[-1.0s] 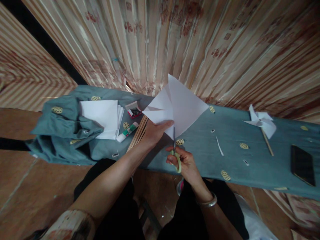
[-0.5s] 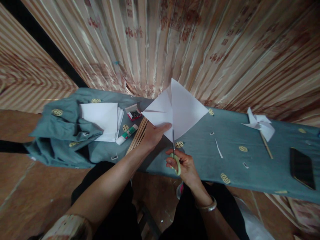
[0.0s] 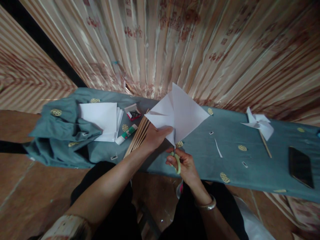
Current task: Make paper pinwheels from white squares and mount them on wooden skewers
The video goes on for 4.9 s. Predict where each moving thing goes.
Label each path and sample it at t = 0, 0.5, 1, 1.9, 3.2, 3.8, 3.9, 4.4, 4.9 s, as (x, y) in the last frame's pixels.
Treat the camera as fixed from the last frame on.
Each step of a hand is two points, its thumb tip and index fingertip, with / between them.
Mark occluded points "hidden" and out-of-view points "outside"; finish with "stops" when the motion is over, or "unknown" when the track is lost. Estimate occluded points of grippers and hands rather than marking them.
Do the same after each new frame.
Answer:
white paper square with diagonal slits: (175, 115) (177, 118) (179, 120) (179, 122) (177, 122) (170, 116) (174, 119) (182, 131) (182, 127)
green-handled scissors: (175, 154) (176, 153) (177, 153) (178, 152) (178, 153) (198, 145) (209, 141) (214, 140) (211, 140)
left hand: (174, 129)/(169, 125) (175, 131)/(170, 129) (177, 133)/(172, 131) (177, 135)/(172, 134) (177, 133)/(171, 130) (170, 127)/(166, 120) (172, 132)/(169, 123) (176, 143)/(175, 138) (185, 136)/(183, 130)
right hand: (166, 157)/(166, 154) (167, 156)/(167, 152) (167, 155)/(167, 153) (168, 154)/(170, 159) (168, 154)/(168, 156) (190, 143)/(187, 142) (200, 139)/(196, 137) (200, 140)/(203, 137) (198, 138)/(201, 136)

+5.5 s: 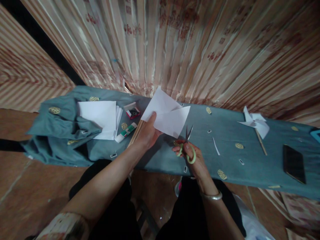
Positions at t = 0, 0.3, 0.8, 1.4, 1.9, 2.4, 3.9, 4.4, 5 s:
white paper square with diagonal slits: (166, 113) (164, 110) (168, 114) (170, 114) (170, 114) (170, 114) (172, 117) (175, 121) (175, 122)
green-handled scissors: (186, 145) (180, 154) (179, 153) (179, 153) (179, 152) (178, 152) (179, 151) stops
left hand: (157, 111)/(161, 110) (154, 108)/(158, 106) (157, 112)/(162, 108) (158, 114)/(163, 110) (158, 114)/(163, 110) (157, 114)/(161, 109) (161, 117)/(164, 112) (165, 119)/(167, 117) (165, 120)/(168, 118)
right hand: (183, 143)/(176, 144) (175, 156)/(169, 154) (174, 156)/(169, 155) (174, 156)/(169, 155) (173, 156)/(169, 155) (172, 157)/(169, 156) (171, 155)/(171, 155) (173, 153)/(171, 154) (173, 153)/(172, 155)

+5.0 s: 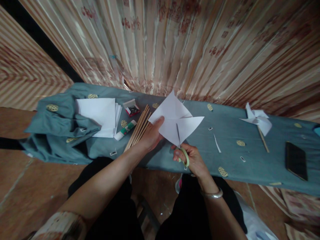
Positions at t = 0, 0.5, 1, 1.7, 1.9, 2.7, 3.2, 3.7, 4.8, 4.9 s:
white paper square with diagonal slits: (175, 119) (176, 119) (176, 119) (168, 114) (165, 115) (174, 135) stops
green-handled scissors: (181, 147) (181, 147) (181, 147) (179, 148) (190, 145) (206, 146) (206, 146) (208, 144) stops
green and white glue stick: (126, 129) (126, 129) (126, 129) (126, 129) (126, 129) (126, 129) (126, 129) (129, 128) (183, 142) (183, 141)
white glue stick cap: (118, 136) (118, 136) (118, 136) (118, 136) (118, 136) (118, 136) (118, 136) hidden (170, 146) (171, 145)
left hand: (165, 117)/(168, 115) (165, 117)/(168, 115) (166, 117)/(169, 116) (159, 112)/(163, 110) (158, 113)/(161, 111) (167, 135)/(162, 120) (167, 153)/(173, 149) (131, 134)/(132, 126) (176, 152)/(175, 145) (177, 151)/(175, 144)
right hand: (173, 150)/(172, 152) (173, 150)/(173, 152) (173, 149)/(174, 154) (171, 154)/(173, 151) (184, 149)/(187, 145) (203, 151)/(209, 147) (203, 150)/(207, 143) (205, 147)/(212, 143) (186, 142)/(184, 143) (186, 141)/(184, 142)

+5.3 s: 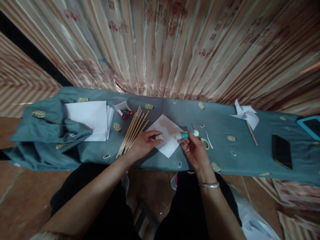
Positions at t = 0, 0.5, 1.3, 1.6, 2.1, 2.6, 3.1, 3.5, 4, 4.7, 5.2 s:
green and white glue stick: (186, 135) (187, 135) (182, 130) (178, 129) (175, 128) (173, 128) (171, 128) (170, 129) (170, 131) (172, 131) (174, 131)
white glue stick cap: (159, 137) (148, 129) stops
left hand: (163, 141)/(163, 135) (147, 131)/(152, 125) (169, 156)/(172, 142) stops
right hand: (188, 132)/(188, 135) (190, 132)/(189, 134) (178, 130)/(180, 130) (173, 131)/(175, 129) (169, 130)/(173, 131) (167, 130)/(171, 130) (165, 131)/(170, 131) (165, 132)/(169, 132) (165, 134)/(168, 133) (166, 135)/(171, 135) (168, 134)/(172, 134)

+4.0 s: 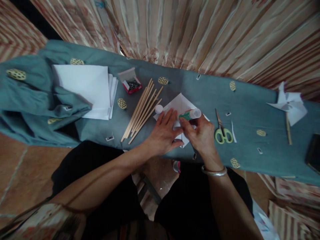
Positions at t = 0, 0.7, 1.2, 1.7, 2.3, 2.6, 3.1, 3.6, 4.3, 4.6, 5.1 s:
green and white glue stick: (190, 115) (193, 116) (195, 115) (195, 114) (194, 112) (192, 113) (204, 113) (213, 112) (204, 120) (204, 123) (206, 126)
white glue stick cap: (158, 109) (158, 109) (158, 109) (158, 109) (158, 109) (158, 109) (158, 109) (163, 110) (172, 113) (178, 118) (183, 121)
left hand: (182, 144)/(184, 129) (182, 144)/(186, 128) (182, 144)/(186, 128) (182, 145)/(186, 129) (182, 144)/(185, 129) (182, 144)/(185, 129) (181, 144)/(186, 129) (172, 125)/(177, 115) (175, 119)/(173, 107) (181, 125)/(180, 111) (183, 128)/(183, 115)
right hand: (182, 118)/(185, 117) (184, 120)/(187, 120) (185, 119)/(189, 119) (185, 117)/(190, 118) (184, 116)/(187, 116) (183, 116)/(186, 117) (195, 114)/(196, 115) (219, 108)/(214, 112) (207, 119)/(206, 120) (205, 124)/(205, 122) (208, 128)/(205, 124)

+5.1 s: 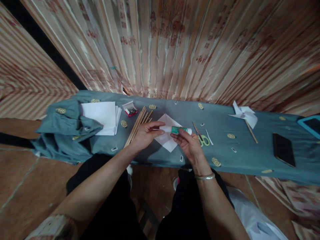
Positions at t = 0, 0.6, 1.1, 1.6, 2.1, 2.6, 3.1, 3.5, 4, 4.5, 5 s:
green and white glue stick: (179, 131) (171, 131) (139, 129) (131, 125) stops
white glue stick cap: (164, 128) (158, 131) (128, 133) (122, 129) (120, 131) stops
left hand: (165, 133)/(165, 125) (159, 134)/(160, 127) (134, 135)/(134, 129) (124, 131)/(125, 125) (151, 143)/(155, 137) (165, 145)/(165, 144) (167, 148)/(167, 149) (165, 149)/(168, 146) (165, 146)/(168, 146) stops
right hand: (178, 130)/(179, 130) (170, 130)/(171, 130) (151, 132)/(152, 129) (176, 137)/(174, 134) (175, 144)/(169, 138) (178, 145)/(170, 140) (172, 147)/(170, 146) (171, 143)/(170, 145) (170, 142)/(170, 144) (169, 141)/(170, 144) (169, 142)/(168, 139)

